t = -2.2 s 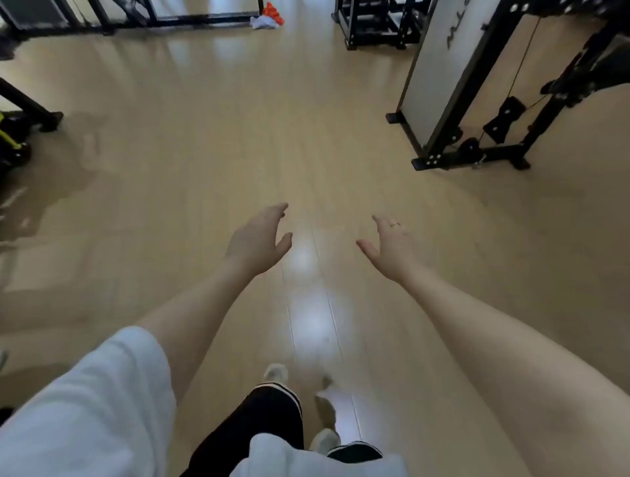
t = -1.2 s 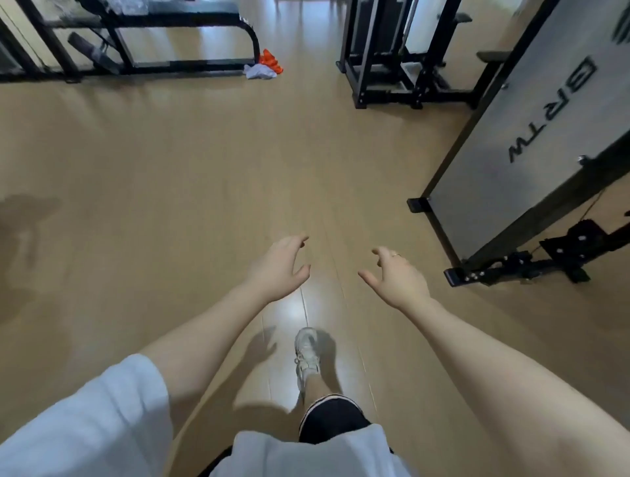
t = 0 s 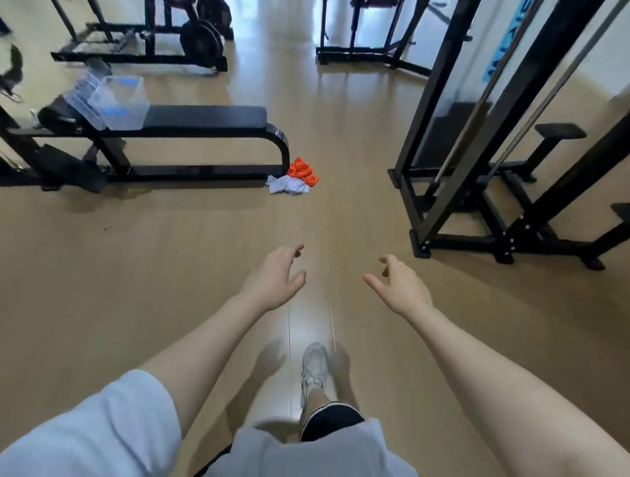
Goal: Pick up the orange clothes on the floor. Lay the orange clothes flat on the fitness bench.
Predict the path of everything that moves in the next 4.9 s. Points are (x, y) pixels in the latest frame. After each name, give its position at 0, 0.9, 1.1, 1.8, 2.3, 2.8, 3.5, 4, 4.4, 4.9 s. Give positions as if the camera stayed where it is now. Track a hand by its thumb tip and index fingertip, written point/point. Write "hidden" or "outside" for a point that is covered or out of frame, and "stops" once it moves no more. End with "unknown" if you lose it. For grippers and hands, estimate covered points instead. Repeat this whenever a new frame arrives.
orange sleeveless shirt: (302, 172) (302, 172) (302, 172) (302, 172) (299, 162) (310, 76) (311, 21) (337, 39) (345, 44) (351, 38)
left hand: (302, 272)/(300, 243) (293, 75)/(292, 73) (307, 67)/(307, 67) (298, 125)/(293, 126) (298, 144)/(296, 143) (310, 64)/(310, 65) outside (338, 35)/(336, 41) (347, 17)/(348, 16) (352, 15)/(352, 15)
right hand: (364, 272)/(380, 258) (326, 78)/(332, 79) (335, 75)/(339, 78) (309, 134)/(311, 137) (301, 150)/(300, 152) (310, 47)/(308, 49) (320, 34)/(320, 31) (334, 5)/(336, 4) (353, 22)/(351, 18) (357, 7)/(359, 5)

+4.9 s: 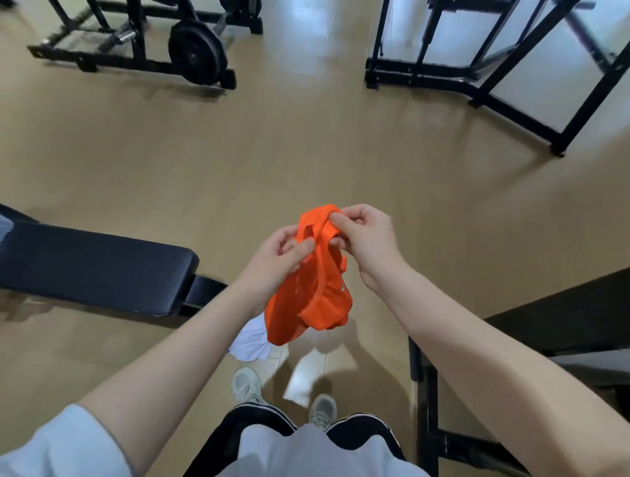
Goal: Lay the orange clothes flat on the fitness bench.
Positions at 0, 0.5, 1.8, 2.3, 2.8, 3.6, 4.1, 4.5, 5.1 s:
orange sleeveless shirt: (312, 275) (331, 252) (232, 291) (261, 317) (281, 288) (299, 293) (326, 279) (274, 268) (168, 273)
left hand: (310, 240)/(315, 233) (311, 240)/(311, 239) (207, 206)/(196, 222) (253, 281)/(240, 285) (289, 249)/(290, 259) (285, 251)/(294, 238) (296, 201)/(299, 203) (235, 217)/(235, 218) (119, 215)/(123, 219)
right hand: (332, 215)/(336, 219) (358, 173)/(358, 177) (267, 298)/(260, 313) (282, 310)/(289, 322) (270, 284)/(284, 278) (341, 290)/(345, 273) (369, 303)/(371, 296) (239, 327)/(238, 320) (103, 291)/(99, 291)

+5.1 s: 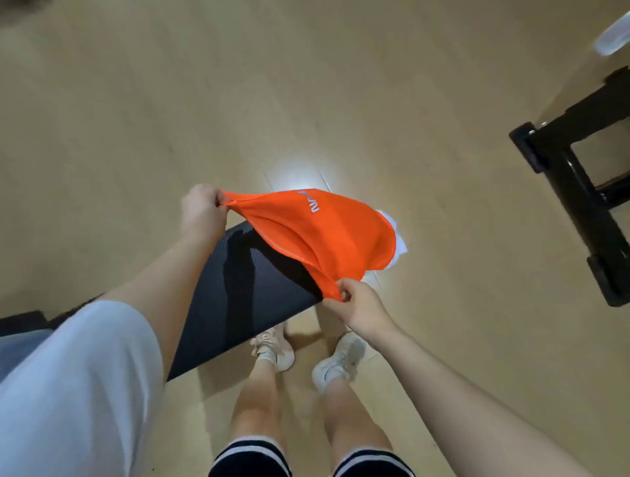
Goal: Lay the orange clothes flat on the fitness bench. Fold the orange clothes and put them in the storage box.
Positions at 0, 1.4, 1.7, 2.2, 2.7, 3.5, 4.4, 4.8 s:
orange sleeveless shirt: (323, 234) (219, 295) (219, 295) (223, 308) (225, 296) (236, 310) (213, 289) (227, 289)
left hand: (221, 205)/(227, 207) (204, 380)/(211, 383) (220, 359)/(217, 351) (228, 382)/(229, 380) (261, 340)/(268, 330) (245, 376)/(241, 378) (306, 304)/(297, 295) (309, 319)/(313, 322)
right hand: (325, 302)/(335, 304) (285, 345)/(277, 348) (286, 323)/(282, 323) (292, 344)/(290, 347) (351, 289)/(340, 295) (373, 304)/(379, 306) (349, 248)/(349, 243) (379, 259)/(375, 257)

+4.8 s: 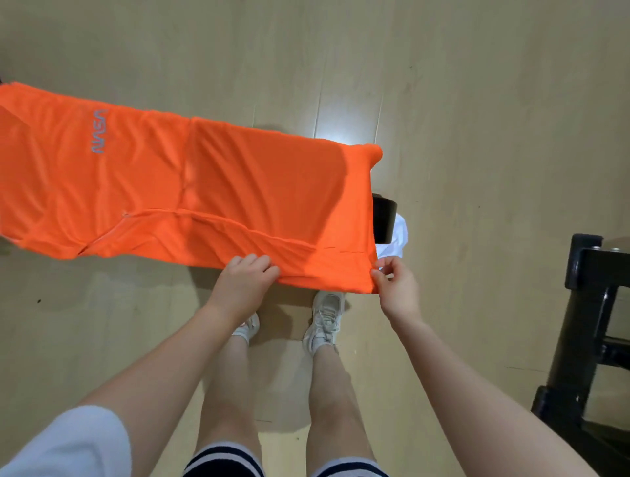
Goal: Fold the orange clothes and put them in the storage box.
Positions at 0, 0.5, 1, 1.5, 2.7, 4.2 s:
orange sleeveless shirt: (192, 192) (200, 191) (185, 194) (172, 185) (144, 182) (172, 189)
left hand: (260, 283)/(262, 287) (275, 267)/(279, 255) (136, 258)/(140, 249) (84, 244)/(76, 247) (57, 209)/(59, 186) (104, 182)/(108, 173)
right hand: (374, 272)/(371, 269) (369, 245)/(368, 249) (211, 244)/(208, 241) (168, 239)/(161, 234) (131, 182)/(141, 178) (255, 208)/(248, 186)

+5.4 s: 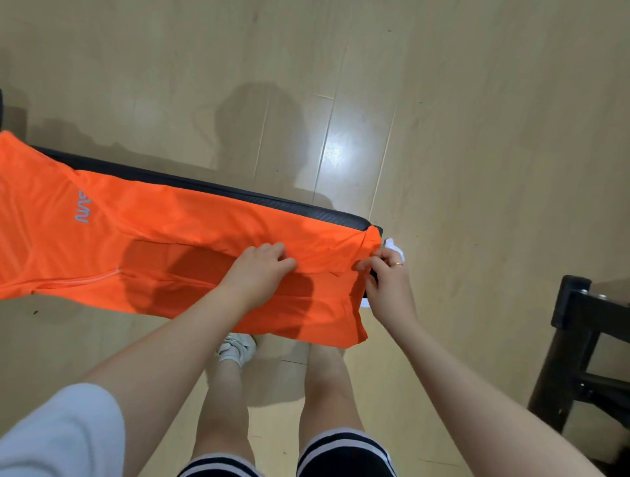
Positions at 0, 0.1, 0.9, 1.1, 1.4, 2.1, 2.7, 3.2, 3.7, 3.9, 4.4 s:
orange sleeveless shirt: (182, 251) (186, 253) (198, 252) (195, 254) (193, 262) (184, 259) (147, 253) (121, 249) (124, 258) (116, 257) (103, 269)
left hand: (278, 273)/(291, 265) (295, 280)/(303, 267) (312, 231)/(306, 215) (294, 269)/(290, 249) (275, 279)/(279, 259) (134, 292)/(133, 287) (62, 174)/(86, 153) (21, 202)/(13, 178) outside/(20, 289) (4, 278)/(22, 275) (12, 295)/(15, 284)
right hand: (371, 272)/(357, 270) (373, 263)/(367, 266) (385, 245)/(377, 253) (335, 264)/(348, 276) (359, 280)/(366, 292) (272, 301)/(269, 294) (157, 205)/(161, 201) (106, 181)/(112, 164) outside/(17, 143) outside outside

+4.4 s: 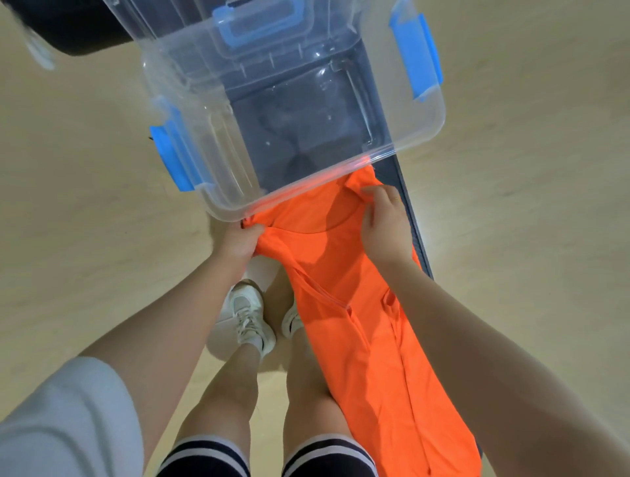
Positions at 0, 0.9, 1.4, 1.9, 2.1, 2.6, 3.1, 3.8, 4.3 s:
orange sleeveless shirt: (374, 334) (389, 338) (399, 356) (394, 380) (396, 387) (384, 382) (390, 392) (398, 403) (413, 426)
left hand: (262, 225)/(265, 211) (319, 202)/(316, 207) (330, 206)/(329, 196) (337, 296)/(342, 288) (366, 357)/(366, 352) (366, 401)/(348, 387) (364, 463)/(346, 445) outside outside
right hand: (373, 205)/(363, 189) (371, 190)/(373, 184) (414, 173)/(409, 159) (442, 271)/(426, 253) (436, 316)/(430, 324) (444, 369)/(450, 368) (463, 454)/(457, 444) (467, 457)/(466, 455) (490, 461)/(492, 472)

